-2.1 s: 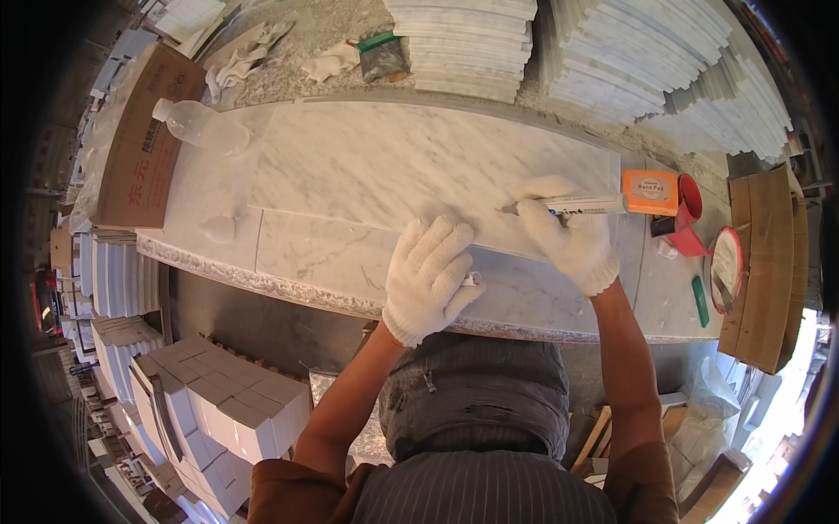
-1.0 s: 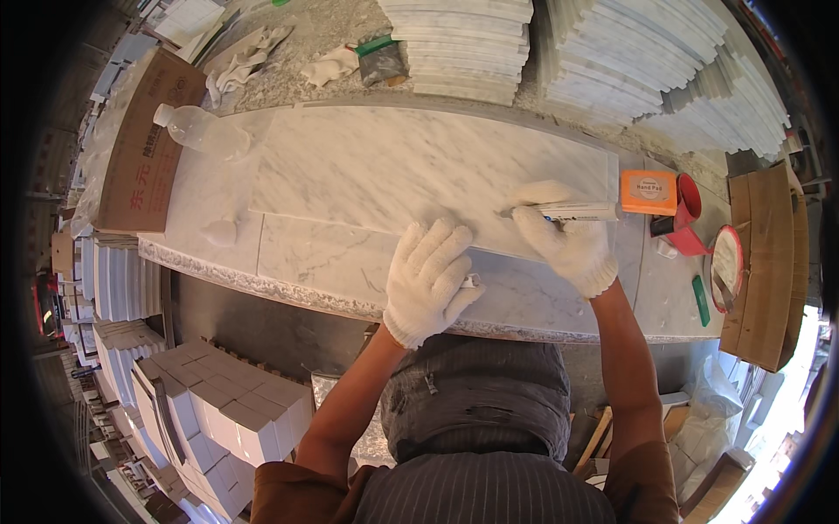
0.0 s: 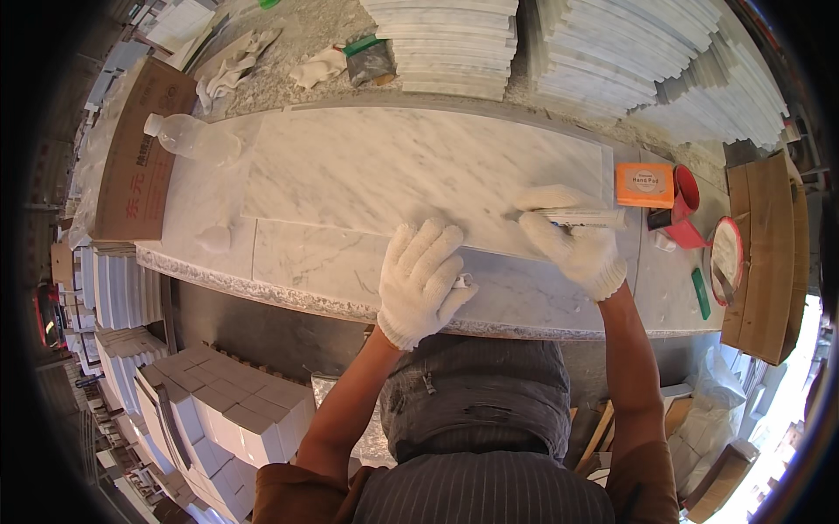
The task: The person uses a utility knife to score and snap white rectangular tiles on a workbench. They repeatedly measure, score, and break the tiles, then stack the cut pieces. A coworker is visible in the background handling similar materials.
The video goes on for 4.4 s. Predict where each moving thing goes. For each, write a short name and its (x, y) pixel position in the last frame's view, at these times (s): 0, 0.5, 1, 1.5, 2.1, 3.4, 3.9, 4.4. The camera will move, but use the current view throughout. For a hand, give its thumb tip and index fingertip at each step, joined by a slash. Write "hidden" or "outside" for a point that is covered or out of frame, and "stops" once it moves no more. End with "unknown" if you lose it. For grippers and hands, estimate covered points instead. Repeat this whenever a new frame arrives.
white paint marker: (569, 216) (573, 218) (583, 208) (591, 202) (587, 204) (586, 203) (607, 326) (582, 334)
small marker cap: (464, 280) (464, 280) (474, 279) (521, 271) hidden hidden (485, 328) (522, 335)
left hand: (471, 284)/(458, 262) (470, 283)/(456, 264) (484, 282)/(470, 263) (512, 271)/(499, 259) (542, 335)/(535, 317) (517, 272)/(504, 264) (497, 341)/(492, 318) (525, 346)/(521, 322)
right hand: (523, 221)/(523, 209) (533, 221)/(527, 207) (539, 211)/(538, 198) (550, 197)/(544, 182) (543, 202)/(542, 187) (543, 203)/(541, 193) (589, 321)/(574, 308) (564, 330)/(554, 317)

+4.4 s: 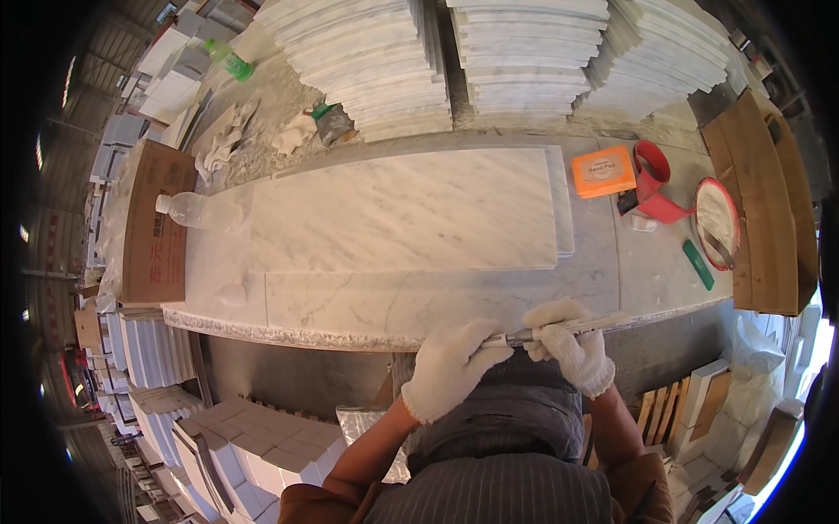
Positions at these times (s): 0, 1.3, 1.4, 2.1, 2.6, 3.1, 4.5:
white paint marker: (557, 331) (655, 285) (649, 268) (640, 243) stops
small marker cap: (494, 341) (627, 298) (626, 282) hidden hidden (619, 260) (619, 260)
long white marble tile: (404, 214) (404, 214) (404, 214) (404, 214) (390, 213) (408, 240) outside
left hand: (506, 351)/(501, 330) (439, 250)/(415, 203) (403, 219)/(373, 179) (452, 308)/(452, 305) (449, 267)/(460, 267) (425, 279)/(431, 266) outside
right hand: (540, 331)/(530, 320) (647, 281)/(642, 281) (646, 282)/(646, 271) (590, 262)/(597, 233) (499, 175)/(507, 155) (506, 223)/(528, 219) (715, 28)/(675, 33)

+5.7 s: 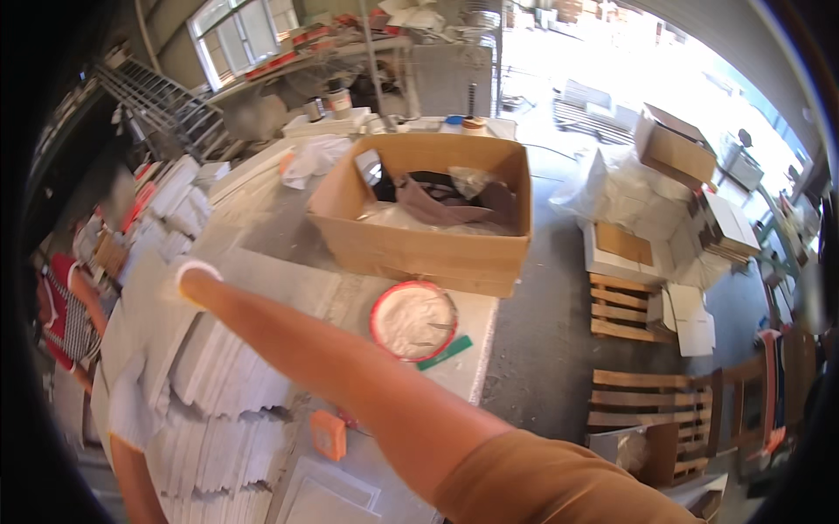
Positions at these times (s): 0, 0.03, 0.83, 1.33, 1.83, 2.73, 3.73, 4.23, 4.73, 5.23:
long white marble tile: (147, 327) (147, 327) (163, 327) (162, 324) (146, 392) stops
left hand: (137, 353)/(148, 349) (138, 355)/(149, 353) (179, 383)/(170, 354) (178, 380)/(167, 355) outside (370, 523)/(334, 508) outside outside outside outside
right hand: (174, 295)/(181, 286) (175, 293)/(181, 285) (171, 288)/(164, 275) (199, 331)/(198, 314) (219, 381)/(202, 347) (439, 487)/(422, 489) (422, 518)/(411, 521) (407, 521)/(391, 519) (409, 514)/(396, 511) (422, 510)/(409, 511)

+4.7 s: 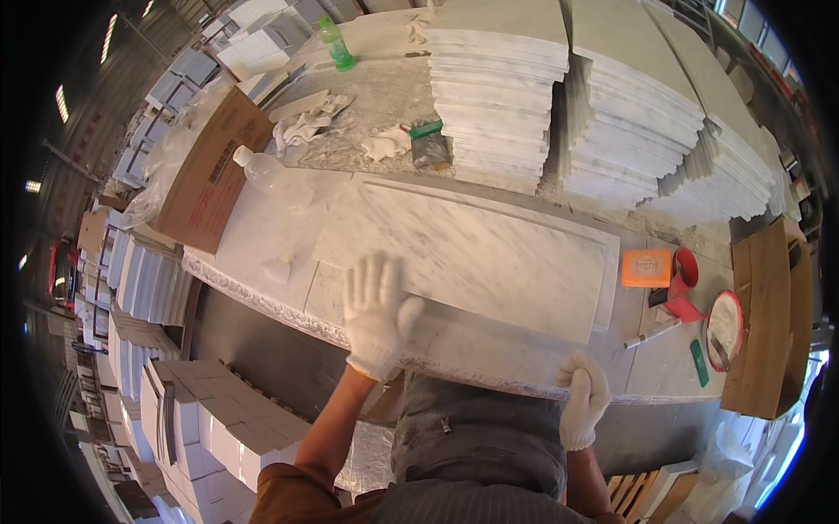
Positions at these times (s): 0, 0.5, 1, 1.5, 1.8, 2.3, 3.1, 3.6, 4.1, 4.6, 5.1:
left hand: (426, 301)/(403, 263) (440, 261)/(414, 216) (604, 339)/(614, 282) (436, 240)/(407, 194) (480, 281)/(459, 226) (537, 416)/(543, 400) (502, 357)/(502, 350) (463, 286)/(474, 292) (467, 275)/(477, 294) (467, 270)/(476, 282) (460, 287)/(473, 300)
right hand: (583, 372)/(576, 354) (585, 383)/(577, 368) (603, 391)/(595, 374) (595, 391)/(588, 376) (592, 387)/(584, 371) (605, 386)/(598, 373) (598, 374)/(576, 373) (583, 359)/(569, 361) (580, 352)/(568, 351) (586, 328)/(565, 325) (583, 321)/(555, 334)

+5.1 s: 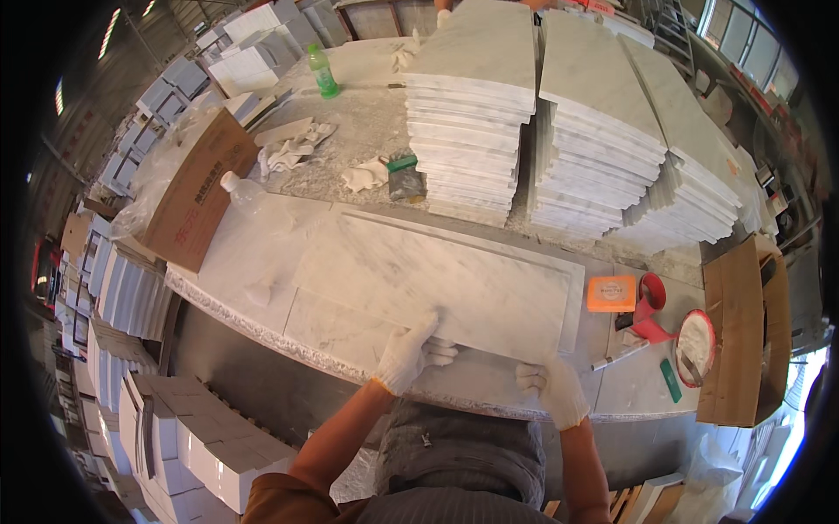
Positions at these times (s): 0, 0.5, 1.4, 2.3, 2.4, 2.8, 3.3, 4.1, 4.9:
long white marble tile: (439, 286) (427, 311) (341, 214) (440, 91) (453, 83) (473, 75) (484, 86) (470, 77) (470, 77)
left hand: (431, 315)/(444, 327) (417, 338)/(429, 343) (288, 215)/(312, 211) (422, 13)/(427, 21) (436, 0)/(442, 10) (460, 1)/(465, 9) (461, 18)/(447, 25) (376, 262)/(378, 228) (395, 267)/(390, 233)
right hand: (549, 346)/(523, 359) (544, 369)/(521, 389) (558, 343)/(552, 337) (535, 312)/(542, 293) (536, 312)/(543, 293) (538, 310)/(543, 292) (540, 318)/(544, 299) (554, 360)/(568, 339) (577, 349)/(588, 334)

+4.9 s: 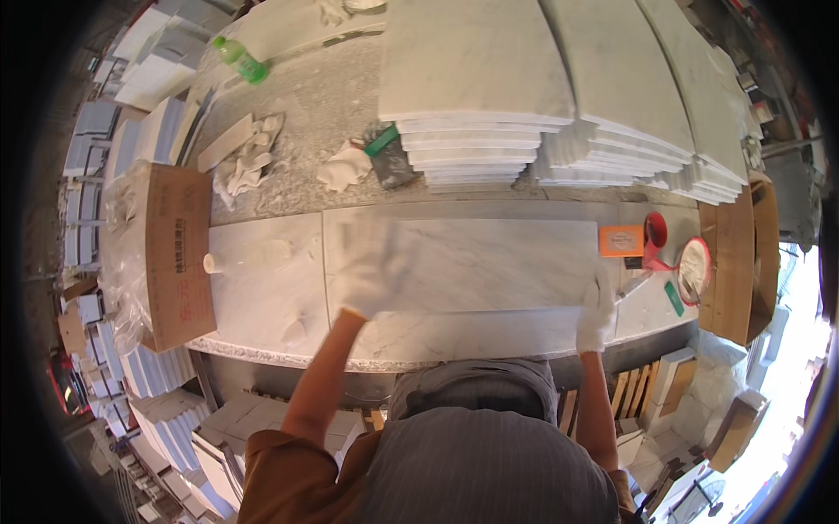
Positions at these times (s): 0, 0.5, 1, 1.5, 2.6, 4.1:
left hand: (412, 258)/(394, 222) (523, 318)/(523, 276) (528, 317)/(529, 272) (470, 274)/(444, 228) (516, 316)/(519, 283) (535, 307)/(528, 276)
right hand: (595, 288)/(602, 271) (598, 276)/(603, 262) (600, 279)/(605, 265) (588, 279)/(596, 264) (695, 310)/(708, 304) (681, 301)/(679, 293)

